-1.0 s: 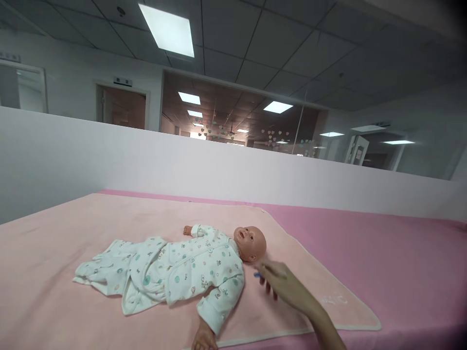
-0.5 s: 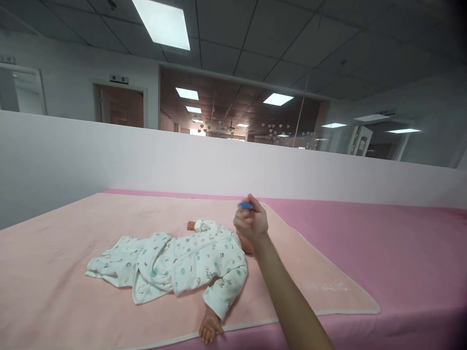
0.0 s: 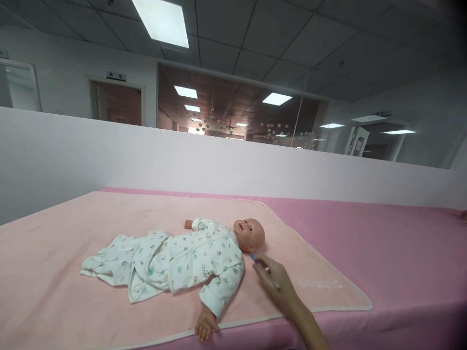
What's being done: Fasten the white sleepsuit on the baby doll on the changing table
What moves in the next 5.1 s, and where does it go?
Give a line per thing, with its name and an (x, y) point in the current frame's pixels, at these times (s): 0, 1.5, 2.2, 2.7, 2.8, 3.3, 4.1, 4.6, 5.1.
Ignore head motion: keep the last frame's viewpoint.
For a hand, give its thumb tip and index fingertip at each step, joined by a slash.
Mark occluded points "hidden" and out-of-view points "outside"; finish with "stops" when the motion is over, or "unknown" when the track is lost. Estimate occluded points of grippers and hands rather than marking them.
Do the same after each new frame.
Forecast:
clear pen with blue cap: (264, 271) (249, 263) stops
right hand: (260, 261)/(254, 259) (228, 240)/(223, 232) (227, 238)/(222, 236) (227, 238)/(222, 236) (225, 239)/(222, 236) (227, 237)/(222, 235) (229, 238)/(224, 238) stops

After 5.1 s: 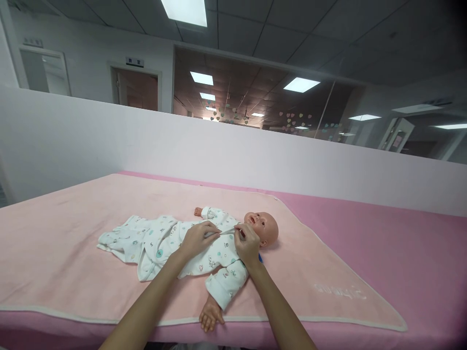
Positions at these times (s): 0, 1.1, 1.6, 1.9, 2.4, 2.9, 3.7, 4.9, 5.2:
clear pen with blue cap: (261, 259) (261, 259) (261, 259) (261, 259) (264, 267) (266, 272) hidden hidden hidden
white patterned sleepsuit: (188, 257) hidden (187, 257) (188, 257) (194, 255) (185, 248) (192, 251) stops

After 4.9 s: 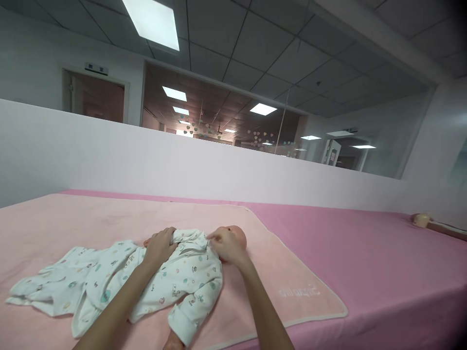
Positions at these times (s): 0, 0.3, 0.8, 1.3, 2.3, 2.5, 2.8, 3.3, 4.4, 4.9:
baby doll: (235, 237) (229, 244) (232, 249) (233, 249) (233, 249) (232, 250) (232, 251) (232, 250) (232, 247) (228, 241)
left hand: (174, 242)/(176, 234) (175, 242)/(176, 234) (174, 242)/(177, 233) (174, 242)/(177, 233) (174, 242)/(177, 233) (174, 242)/(178, 233) (174, 242)/(177, 233) (174, 242)/(178, 233) (176, 240)/(179, 231) (196, 246)/(197, 246)
right hand: (215, 239)/(207, 239) (233, 222)/(231, 228) (240, 232)/(234, 231) (241, 233)/(235, 229) (241, 233)/(235, 227) (241, 233)/(235, 230) (241, 233)/(235, 229) (241, 233)/(235, 229) (242, 229)/(236, 225) (212, 249)/(208, 245)

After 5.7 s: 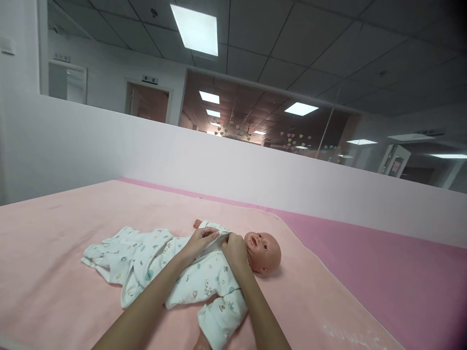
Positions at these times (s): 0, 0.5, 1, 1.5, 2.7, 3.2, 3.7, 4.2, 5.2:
clear pen with blue cap: hidden (230, 241) (223, 231) (219, 229) (282, 297) (289, 311) stops
white patterned sleepsuit: (185, 272) (187, 273) (184, 273) (184, 273) (184, 263) stops
left hand: (221, 232)/(223, 235) (224, 241)/(224, 242) (213, 224)/(215, 229) (210, 226)/(211, 223) (238, 253)/(240, 245) (231, 252)/(230, 255) (234, 252)/(237, 246) (231, 251)/(236, 249) (228, 247)/(232, 247)
right hand: (228, 240)/(225, 243) (244, 235)/(241, 243) (240, 232)/(235, 236) (238, 232)/(233, 231) (287, 298)/(286, 294) (238, 250)/(230, 251) (241, 256)/(234, 244) (241, 253)/(234, 243) (236, 253)/(231, 243)

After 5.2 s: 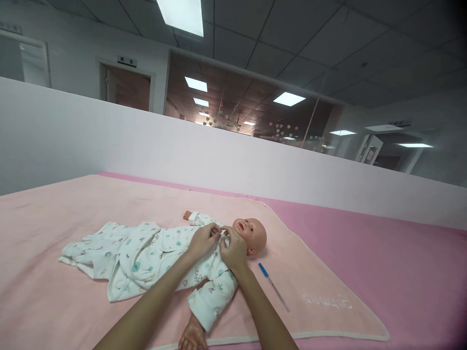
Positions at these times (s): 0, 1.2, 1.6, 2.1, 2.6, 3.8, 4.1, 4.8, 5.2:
white patterned sleepsuit: (173, 251) (174, 250) (173, 249) (173, 249) (174, 249) (178, 262) stops
left hand: (218, 234)/(221, 234) (216, 231)/(219, 230) (215, 227)/(215, 226) (214, 229)/(216, 227) (215, 229)/(217, 229) (208, 228)/(209, 225) (206, 230)/(207, 228) (207, 231)/(208, 228) (210, 243)/(212, 236)

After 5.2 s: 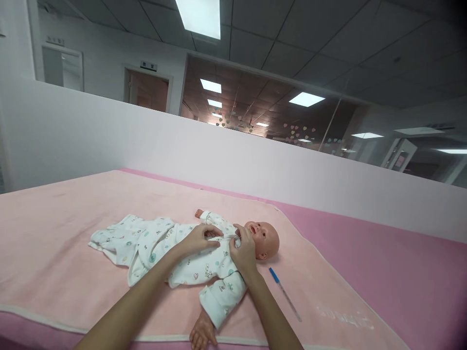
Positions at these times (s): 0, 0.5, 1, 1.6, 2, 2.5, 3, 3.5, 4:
right hand: (236, 238)/(233, 227) (236, 238)/(233, 227) (239, 236)/(234, 228) (223, 238)/(219, 238) (224, 239)/(221, 240) (222, 240)/(221, 240) stops

